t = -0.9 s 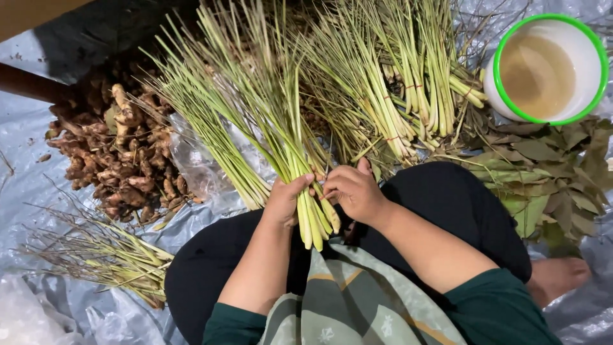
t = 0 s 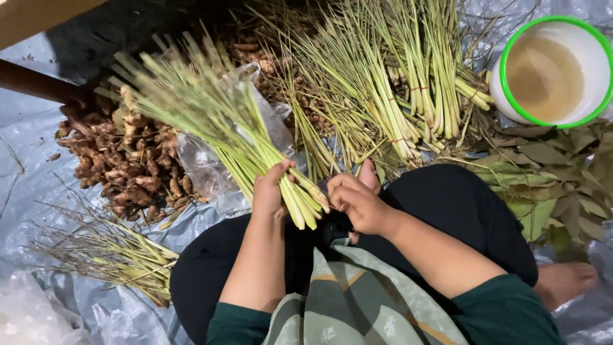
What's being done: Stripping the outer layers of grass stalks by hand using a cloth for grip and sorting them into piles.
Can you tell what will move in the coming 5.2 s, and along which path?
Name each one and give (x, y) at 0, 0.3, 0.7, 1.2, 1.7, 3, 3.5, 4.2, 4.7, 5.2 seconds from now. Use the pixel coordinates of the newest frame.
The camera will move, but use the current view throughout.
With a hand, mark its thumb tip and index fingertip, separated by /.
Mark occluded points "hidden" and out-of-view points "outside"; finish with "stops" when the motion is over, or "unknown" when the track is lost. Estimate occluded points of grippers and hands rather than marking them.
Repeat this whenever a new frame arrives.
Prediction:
bunch of loose lemongrass stalks: (235, 137) (242, 134) (223, 139) (206, 151) (219, 118) (272, 120) (265, 122) (283, 129) (234, 127) (201, 110)
tied lemongrass bundle: (416, 72) (416, 72) (416, 72) (416, 72) (416, 72) (405, 52) (419, 69) stops
left hand: (289, 162)/(289, 164) (290, 164)/(290, 165) (275, 160)/(277, 161) (248, 157)/(249, 157) (286, 168)/(286, 164) (321, 177)/(316, 171) (316, 178)/(307, 168) (327, 172)/(309, 171) (298, 163)/(286, 160) (286, 144)/(247, 155)
right hand: (334, 196)/(339, 206) (328, 205)/(330, 197) (323, 208)/(329, 204) (338, 189)/(338, 200) (343, 170)/(343, 166) (413, 106)/(408, 107) (327, 197)/(331, 186) (327, 179)/(327, 185) (330, 192)/(342, 202) (348, 172)/(347, 173)

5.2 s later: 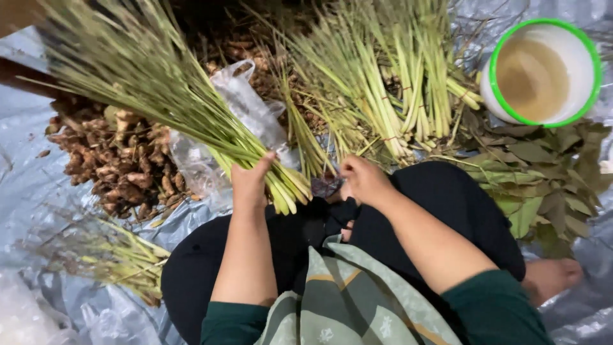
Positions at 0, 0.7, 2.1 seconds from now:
bunch of loose lemongrass stalks: (196, 110) (249, 100) (275, 115)
left hand: (282, 144)/(242, 156) (319, 174)/(300, 155) (312, 180)/(308, 170)
right hand: (343, 173)/(342, 173) (311, 210)/(316, 188) (394, 134)/(402, 128)

